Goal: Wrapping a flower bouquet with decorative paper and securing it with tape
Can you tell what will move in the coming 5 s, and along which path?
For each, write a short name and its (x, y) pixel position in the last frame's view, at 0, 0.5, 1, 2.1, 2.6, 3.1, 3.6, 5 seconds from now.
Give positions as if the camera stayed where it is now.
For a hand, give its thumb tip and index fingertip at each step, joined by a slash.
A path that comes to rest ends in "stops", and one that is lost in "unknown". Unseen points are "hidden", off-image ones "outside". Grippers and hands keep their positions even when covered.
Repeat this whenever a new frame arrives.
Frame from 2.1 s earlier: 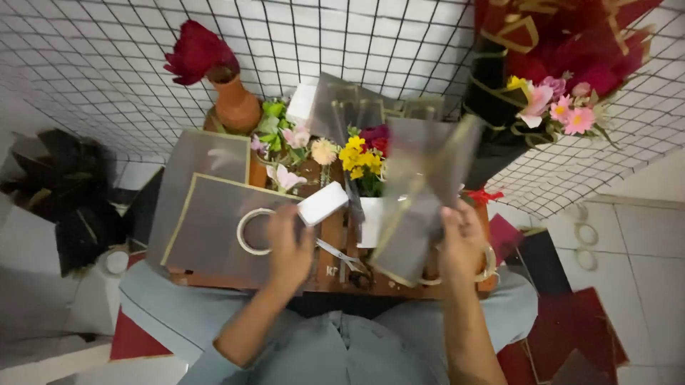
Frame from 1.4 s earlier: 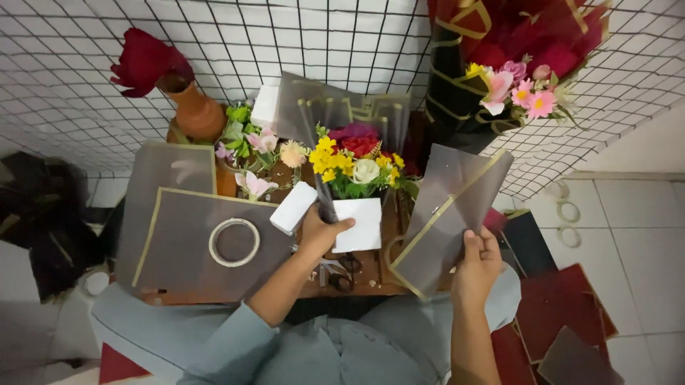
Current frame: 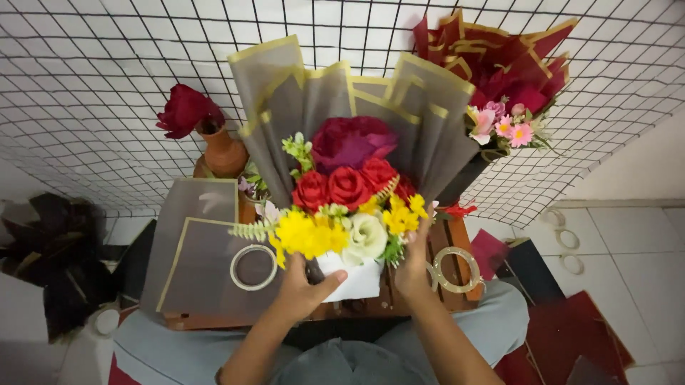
bouquet with grey wrapping and white foam base: (348, 198) (342, 203) (340, 197) (327, 204) (291, 198) (302, 201) (287, 195) (332, 211)
folded grey gold-edged wrapping sheet: (441, 166) (444, 181) (429, 171) (412, 182) (406, 182) (411, 178) (412, 181) (449, 185)
left hand: (342, 273)/(312, 268) (343, 272)/(325, 234) (328, 275)/(301, 231) (332, 273)/(303, 250) (308, 268)/(272, 238) (315, 271)/(282, 238) (305, 268)/(278, 235) (332, 287)/(310, 249)
right hand: (409, 238)/(426, 195) (412, 229)/(421, 193) (407, 217)/(398, 206) (375, 260)/(399, 228) (407, 236)/(415, 213) (393, 251)/(404, 223) (410, 242)/(419, 226) (360, 279)/(425, 234)

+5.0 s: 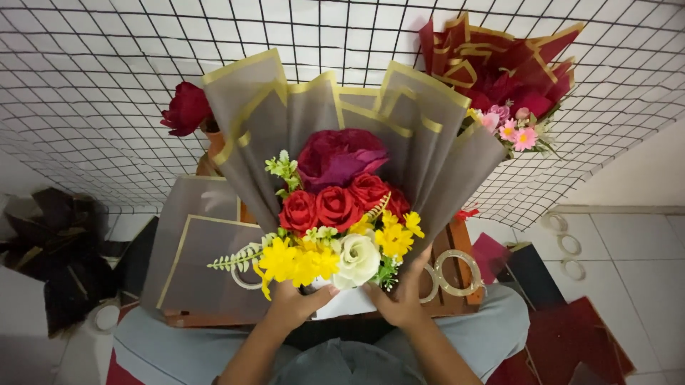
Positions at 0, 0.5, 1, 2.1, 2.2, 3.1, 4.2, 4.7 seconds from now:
bouquet with grey wrapping and white foam base: (337, 212) (327, 208) (288, 208) (255, 224) stops
folded grey gold-edged wrapping sheet: (455, 187) (446, 187) (404, 202) (340, 233) (335, 238) (339, 265) (361, 194) (368, 253)
left hand: (336, 288)/(314, 249) (332, 282)/(294, 245) (309, 251)/(278, 244) (332, 238)/(344, 229) (333, 236)/(345, 233) (362, 218)/(366, 219) (366, 195)/(371, 197) (354, 272)/(363, 283)
right hand: (364, 280)/(431, 236) (405, 253)/(413, 224) (412, 240)/(423, 216) (347, 237)/(356, 222) (346, 239)/(355, 230) (371, 265)/(376, 262) (427, 220)/(500, 160) (399, 308)/(396, 262)

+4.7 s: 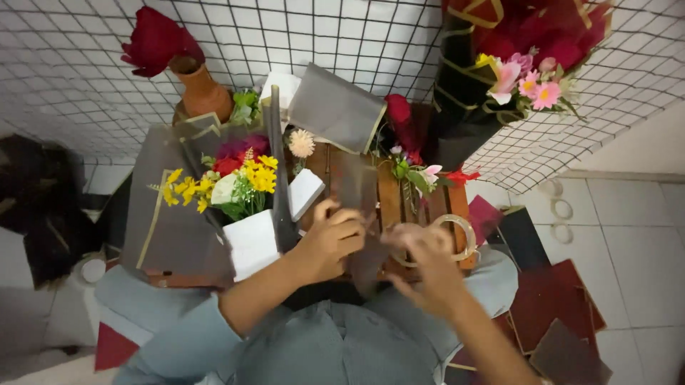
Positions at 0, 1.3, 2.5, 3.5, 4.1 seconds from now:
left hand: (345, 238)/(354, 251) (361, 240)/(349, 205) (355, 223)/(349, 220) (355, 211)/(346, 203) (359, 216)/(346, 203)
right hand: (391, 276)/(391, 230) (376, 260)/(401, 222) (371, 258)/(395, 221) (373, 214)/(375, 213) (366, 215)/(372, 210)

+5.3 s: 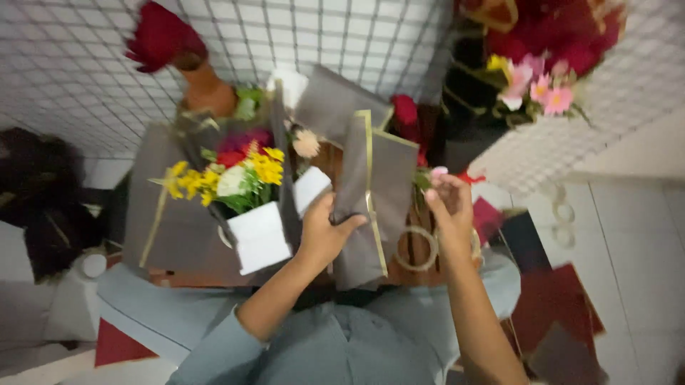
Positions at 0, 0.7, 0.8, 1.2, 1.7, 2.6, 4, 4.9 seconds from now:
bouquet with grey wrapping and white foam base: (241, 176) (241, 178) (239, 179) (240, 176) (266, 144) (311, 121) (330, 136) (325, 144)
folded grey gold-edged wrapping sheet: (370, 198) (149, 238) (150, 239) (168, 238) (185, 133) (247, 111) (240, 108) (218, 118)
left hand: (365, 216)/(349, 203) (144, 250)/(128, 245) (145, 253)/(132, 250) (156, 250)/(138, 245) (208, 195)/(192, 182) (255, 186)/(247, 166) (303, 224)/(259, 184) (309, 225)/(263, 182)
right hand: (423, 191)/(436, 178) (273, 232)/(303, 198) (263, 236)/(302, 197) (247, 246)/(293, 203) (289, 252)/(332, 194) (304, 232)/(353, 180) (326, 238)/(350, 196) (322, 244)/(339, 201)

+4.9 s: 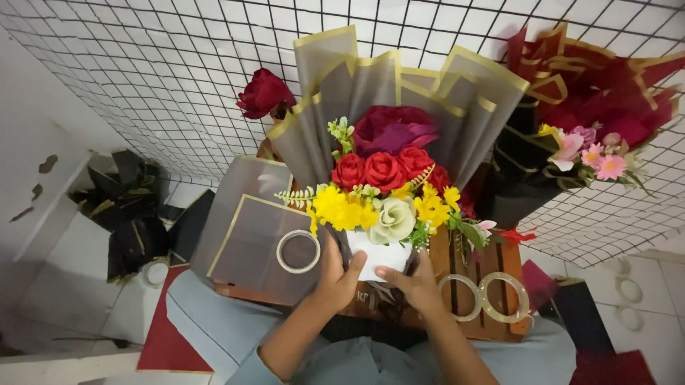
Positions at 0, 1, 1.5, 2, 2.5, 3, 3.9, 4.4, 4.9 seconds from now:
bouquet with grey wrapping and white foam base: (385, 184) (369, 197) (387, 197) (415, 205) (424, 213) (425, 212) stops
folded grey gold-edged wrapping sheet: (302, 155) (287, 171) (321, 164) (356, 176) (384, 198) (385, 196) (382, 204) stops
left hand: (367, 250)/(332, 209) (283, 226)/(293, 230) (272, 173)/(279, 134) (369, 245)/(372, 230) (399, 266)/(384, 243) (397, 272)/(389, 248) (369, 276)/(358, 252) (343, 266)/(353, 253) (401, 285)/(416, 279)
right hand: (373, 272)/(391, 236) (373, 278)/(401, 243) (382, 277)/(408, 248) (409, 285)/(424, 259) (408, 276)/(432, 259) (405, 267)/(446, 259) (420, 276)/(459, 235) (473, 316)/(471, 298) (460, 323)/(463, 312)

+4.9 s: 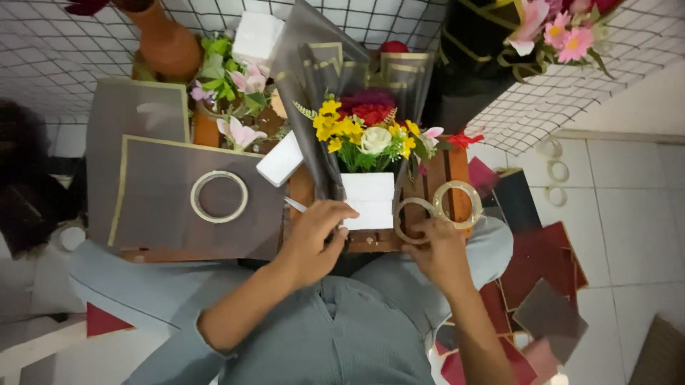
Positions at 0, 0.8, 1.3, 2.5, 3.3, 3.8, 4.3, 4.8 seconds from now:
clear tape roll: (415, 220) (345, 221) (291, 216) (299, 277) (290, 238) (290, 246) (298, 244) (299, 238)
left hand: (341, 228)/(358, 219) (338, 251)/(346, 251) (313, 249)/(330, 248) (279, 301)/(294, 302) (304, 242)/(299, 250) (287, 245)/(287, 260) (304, 246)/(299, 267) (299, 251)/(292, 264)
right hand: (410, 244)/(413, 233) (346, 239)/(341, 232) (315, 236)/(310, 183) (334, 247)/(303, 222) (310, 239)/(310, 243) (325, 244)/(305, 243) (324, 250)/(311, 232) (312, 248)/(311, 242)

